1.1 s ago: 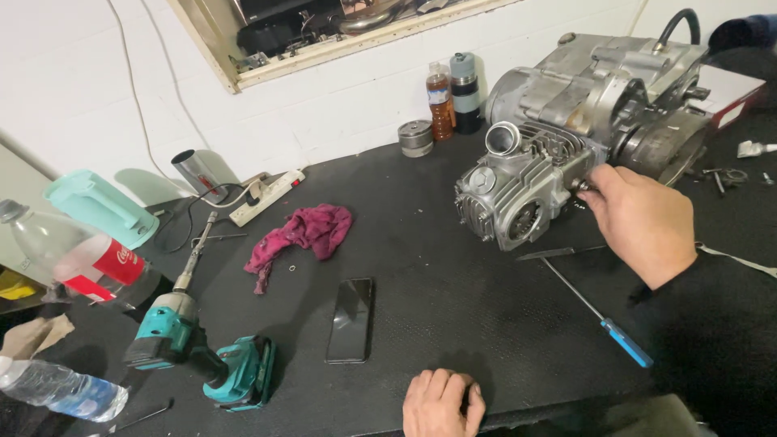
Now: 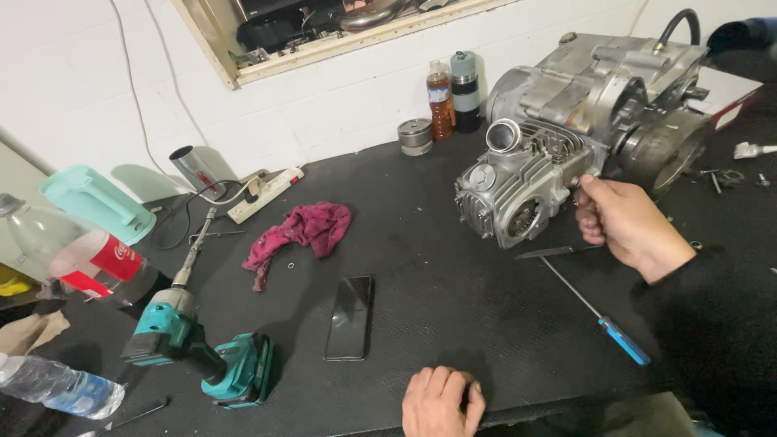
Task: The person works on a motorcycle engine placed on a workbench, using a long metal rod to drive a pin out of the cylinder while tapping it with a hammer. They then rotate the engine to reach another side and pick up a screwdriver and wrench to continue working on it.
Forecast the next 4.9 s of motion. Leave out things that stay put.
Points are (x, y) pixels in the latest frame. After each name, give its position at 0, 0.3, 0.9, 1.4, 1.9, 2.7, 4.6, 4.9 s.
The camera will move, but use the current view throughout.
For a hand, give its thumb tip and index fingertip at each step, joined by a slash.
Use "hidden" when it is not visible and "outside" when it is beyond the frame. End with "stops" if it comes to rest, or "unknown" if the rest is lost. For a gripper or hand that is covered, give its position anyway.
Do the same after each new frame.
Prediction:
left hand: (474, 387)/(465, 386) (473, 387)/(465, 386) (474, 389)/(465, 388) (474, 390)/(465, 390) (475, 390)/(466, 389) (476, 391)/(466, 392) (479, 384)/(469, 384) (458, 387)/(448, 394)
right hand: (584, 179)/(583, 204) (582, 186)/(595, 198) (588, 179)/(583, 209) (581, 194)/(600, 193) (582, 194)/(599, 189) (587, 183)/(589, 206) (604, 236)/(606, 259) unknown

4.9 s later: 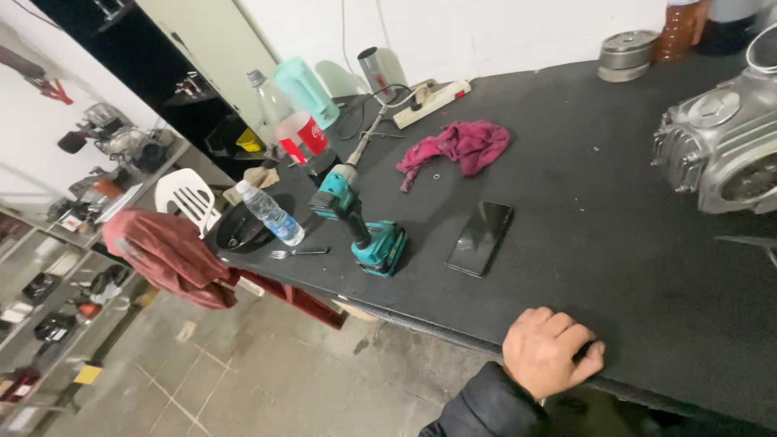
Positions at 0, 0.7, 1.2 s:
left hand: (599, 343)/(583, 345) (625, 347)/(612, 346) (612, 339)/(604, 334)

